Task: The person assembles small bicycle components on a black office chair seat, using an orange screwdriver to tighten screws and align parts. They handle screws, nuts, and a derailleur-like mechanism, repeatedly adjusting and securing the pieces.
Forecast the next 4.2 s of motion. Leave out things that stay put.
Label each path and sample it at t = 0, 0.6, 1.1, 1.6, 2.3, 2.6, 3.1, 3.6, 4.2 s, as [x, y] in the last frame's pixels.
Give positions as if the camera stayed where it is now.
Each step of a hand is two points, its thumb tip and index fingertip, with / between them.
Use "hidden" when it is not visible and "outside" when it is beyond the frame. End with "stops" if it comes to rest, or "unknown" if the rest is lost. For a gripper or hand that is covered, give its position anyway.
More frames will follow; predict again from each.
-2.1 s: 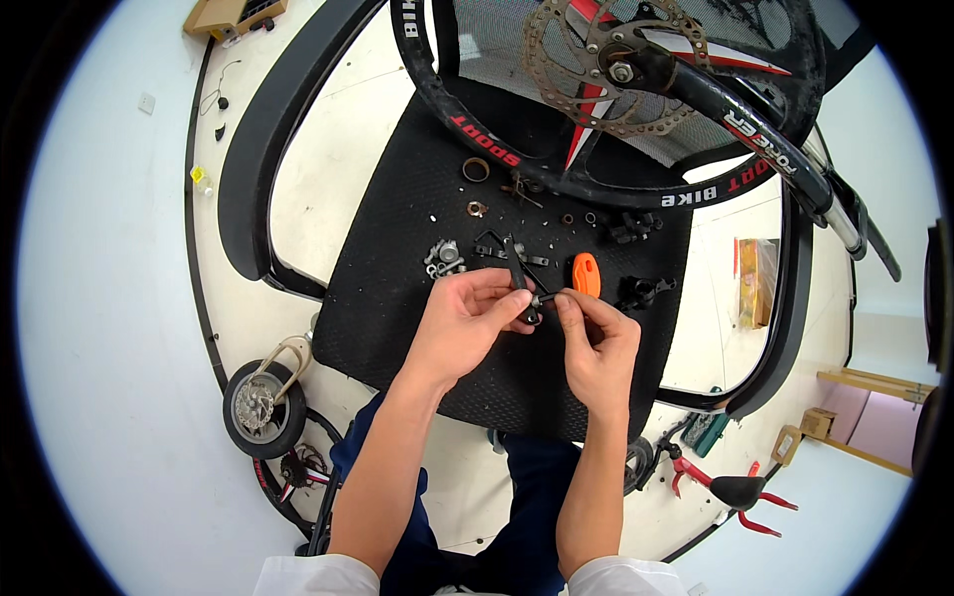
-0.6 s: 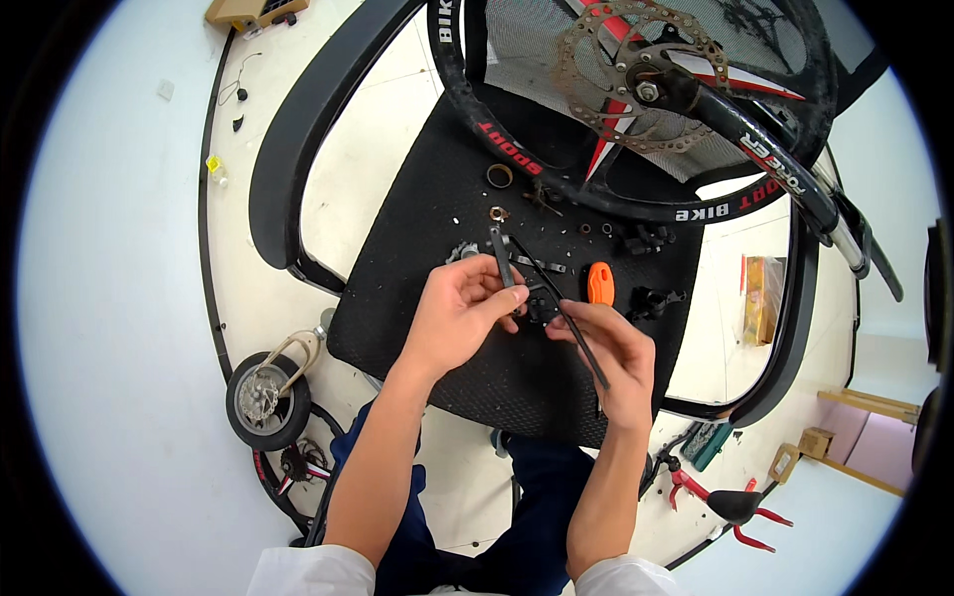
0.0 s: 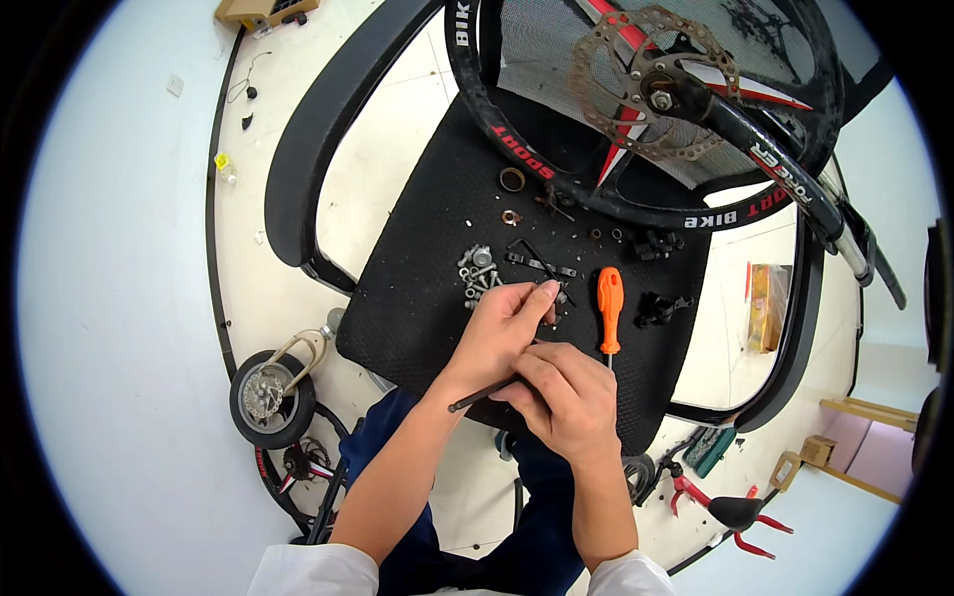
black brake mounting bracket: [549, 302] [559, 285] [574, 302] [563, 306] [587, 332] [584, 323] [590, 327] [588, 333] hidden
long black hex key: [486, 392] [619, 293] [592, 288] [643, 282] [664, 291] [661, 287] stops
left hand: [553, 284]/[545, 326] [561, 298]/[550, 317] [563, 319]/[553, 329] [559, 299]/[547, 340] [592, 354]/[590, 347] [582, 333]/[568, 357] [588, 335]/[569, 358] [578, 318]/[578, 360] [576, 312]/[575, 356]
right hand: [501, 381]/[521, 361] [618, 300]/[581, 321] [596, 290]/[579, 289] [657, 282]/[647, 275] [678, 287]/[667, 280] [669, 287]/[659, 282] [672, 288]/[659, 284] [660, 287]/[639, 300] [664, 288]/[630, 333]

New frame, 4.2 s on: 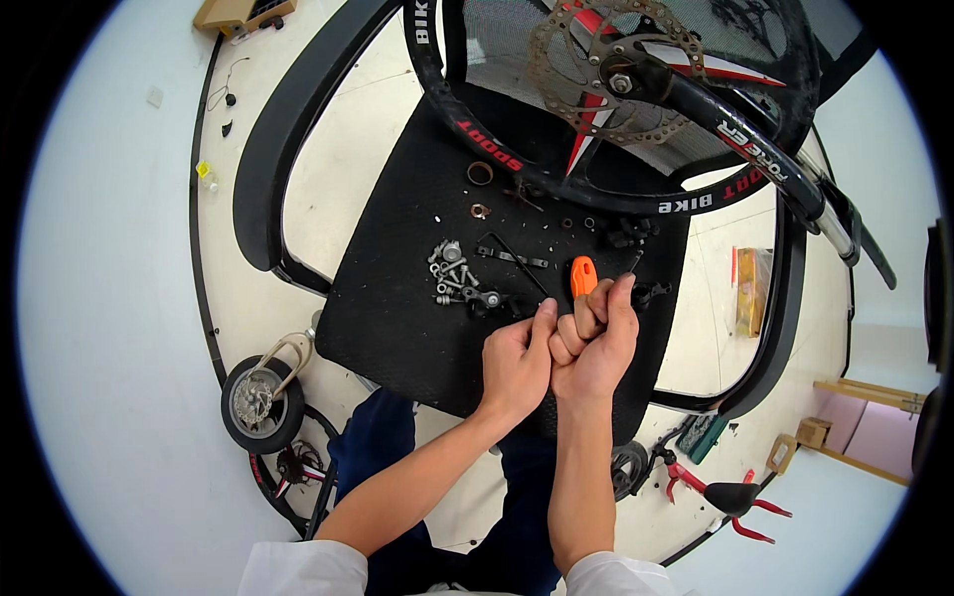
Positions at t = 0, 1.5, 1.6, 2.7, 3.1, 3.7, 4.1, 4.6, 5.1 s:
black brake mounting bracket: hidden [531, 308] [531, 308] [503, 313] [494, 312] hidden hidden hidden hidden
long black hex key: [626, 276] [610, 275] [610, 275] [612, 273] [581, 271] [575, 272] [604, 275] [639, 278] hidden
left hand: [548, 303]/[551, 347] [519, 276]/[530, 314] [521, 277]/[532, 314] [506, 269]/[515, 294] [489, 275]/[497, 292] [499, 284]/[497, 347] [511, 310]/[512, 356] [458, 279]/[460, 311] [466, 262]/[473, 233]
right hand: [636, 274]/[602, 322] [621, 273]/[595, 312] [621, 272]/[595, 313] [620, 274]/[589, 317] [588, 272]/[566, 319] [576, 273]/[557, 318] [566, 284]/[550, 321] [636, 276]/[611, 315] [549, 302]/[554, 282]

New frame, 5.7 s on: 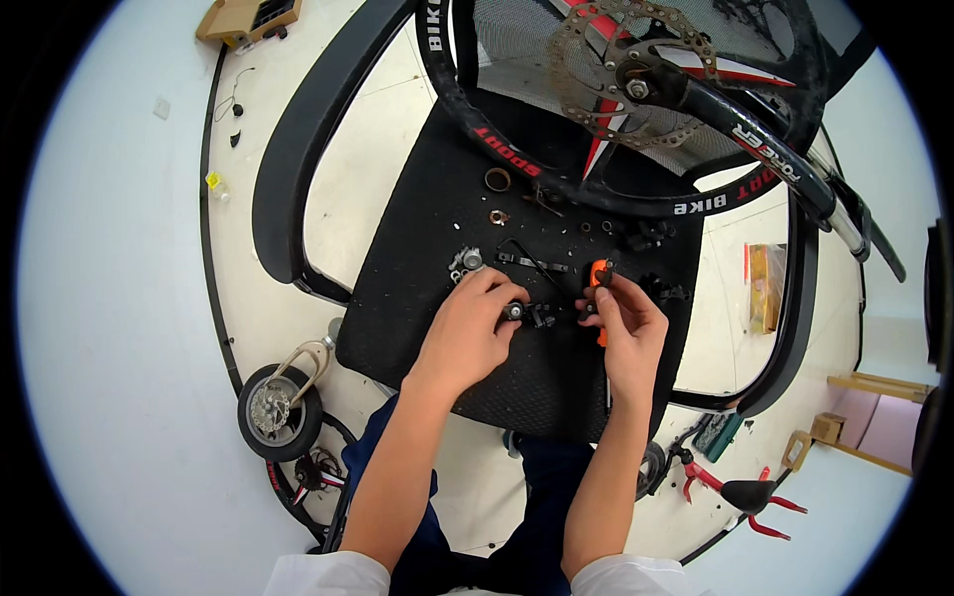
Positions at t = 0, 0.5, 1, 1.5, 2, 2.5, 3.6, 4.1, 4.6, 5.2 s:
black brake mounting bracket: [595, 292] [575, 288] [556, 290] [538, 294] [538, 297] [534, 301] [557, 294] stops
black brake caliper: [517, 313] [527, 281] [507, 277] [519, 291] [522, 295] [520, 296] [545, 300] [540, 299] [541, 298] [549, 299]
left hand: [516, 324]/[522, 295] [508, 267]/[526, 257] [521, 291]/[533, 266] [526, 304]/[541, 261] [526, 301]/[541, 271] [519, 288]/[538, 265] [518, 287]/[527, 256] [508, 287]/[525, 262] [514, 286]/[533, 258] [519, 285]/[528, 259]
right hand: [599, 290]/[599, 273] [569, 305]/[569, 277] [555, 308]/[557, 284] [540, 312]/[536, 297] [543, 323]/[537, 296] [523, 348]/[533, 282] [562, 329]/[565, 278] [568, 319]/[570, 281] [568, 322]/[572, 293] [571, 319]/[581, 301]

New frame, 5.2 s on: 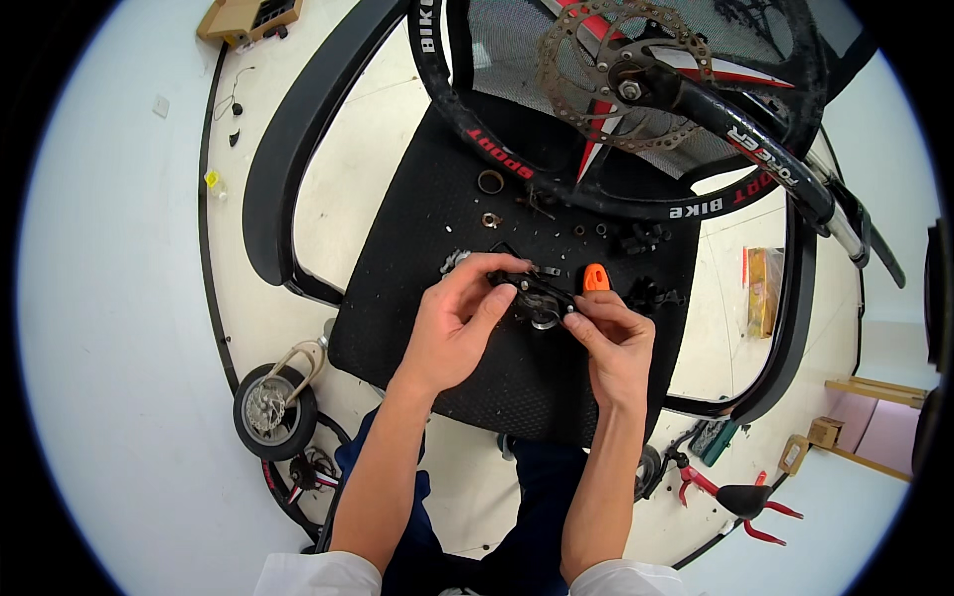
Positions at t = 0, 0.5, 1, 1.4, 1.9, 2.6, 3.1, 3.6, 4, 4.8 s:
black brake mounting bracket: [546, 291] [516, 330] [518, 328] [521, 335] [518, 337] [509, 333] [510, 338] [510, 337] [503, 357] [496, 338]
black brake caliper: [537, 304] [514, 332] [505, 336] [502, 338] [473, 335] stops
short silver bolt: hidden hidden hidden hidden hidden [522, 324] [515, 337] [528, 334] [521, 284] [502, 280]
left hand: [508, 289]/[518, 263] [481, 330]/[488, 316] [486, 335]/[489, 320] [489, 343]/[491, 326] [493, 347]/[495, 332] [500, 346]/[499, 331] [510, 348]/[514, 327] [510, 343]/[519, 321] [505, 366]/[510, 347] [487, 354]/[492, 336]
right hand: [562, 323]/[573, 305] [548, 342]/[547, 330] [556, 340]/[552, 327] [557, 342]/[554, 331] [561, 317]/[561, 308] [538, 328]/[535, 310] [535, 340]/[532, 326] [542, 337]/[547, 330] [537, 289]/[540, 276] [510, 283]/[512, 272]

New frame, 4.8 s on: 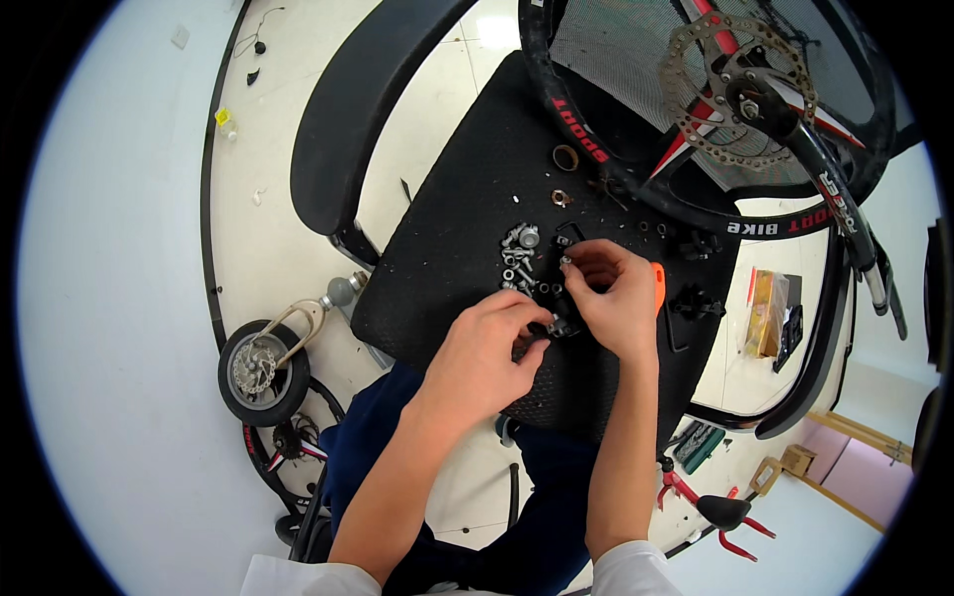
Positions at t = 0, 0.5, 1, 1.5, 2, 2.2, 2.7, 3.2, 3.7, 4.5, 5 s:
black brake mounting bracket: [553, 326] [538, 322] [538, 322] [538, 322] [538, 322] [538, 322] [538, 322] [538, 321] [572, 317] [575, 320] [583, 327]
silver bolt with washers: hidden [516, 292] [516, 292] [508, 290] [511, 288] [529, 290] [521, 287] [514, 323] [553, 315] [562, 314] [570, 322]
left hand: [540, 342]/[548, 323] [494, 284]/[495, 266] [512, 306]/[516, 271] [501, 298]/[504, 281] [508, 297]/[510, 282] [527, 299]/[526, 282] [516, 299]/[511, 283] [507, 335]/[497, 318] [548, 327]/[548, 304] [558, 321]/[565, 298] [560, 333]/[568, 309]
right hand: [568, 268]/[569, 256] [562, 307]/[566, 288] [562, 311]/[561, 295] [568, 292]/[566, 280] [533, 300]/[537, 285] [551, 297]/[549, 281] [571, 294]/[567, 275] [546, 334]/[547, 319] [573, 325]/[579, 313] [583, 324]/[593, 316] [585, 332]/[579, 301]

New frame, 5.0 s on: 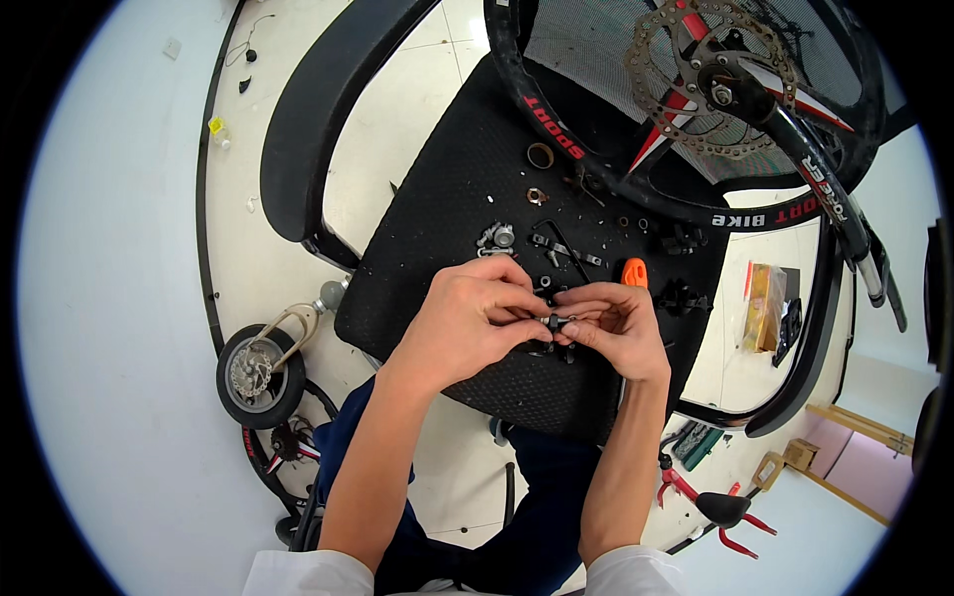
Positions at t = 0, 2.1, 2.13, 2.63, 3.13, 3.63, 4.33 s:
black brake mounting bracket: [560, 325] [560, 327] [559, 327] [556, 319] [545, 314] [549, 314] [576, 361]
silver bolt with washers: [547, 320] [538, 297] [538, 297] [538, 297] [537, 296] [540, 300] [577, 359]
left hand: [538, 332]/[544, 307] [531, 311]/[534, 290] [530, 309]/[533, 288] [526, 307]/[536, 286] [525, 305]/[533, 286] [527, 310]/[536, 289] [564, 379]/[588, 348]
right hand: [564, 330]/[559, 298] [569, 310]/[578, 300] [565, 312]/[576, 303] [558, 327]/[565, 313] [549, 327]/[554, 299] [550, 331]/[558, 306] [564, 379]/[578, 327]

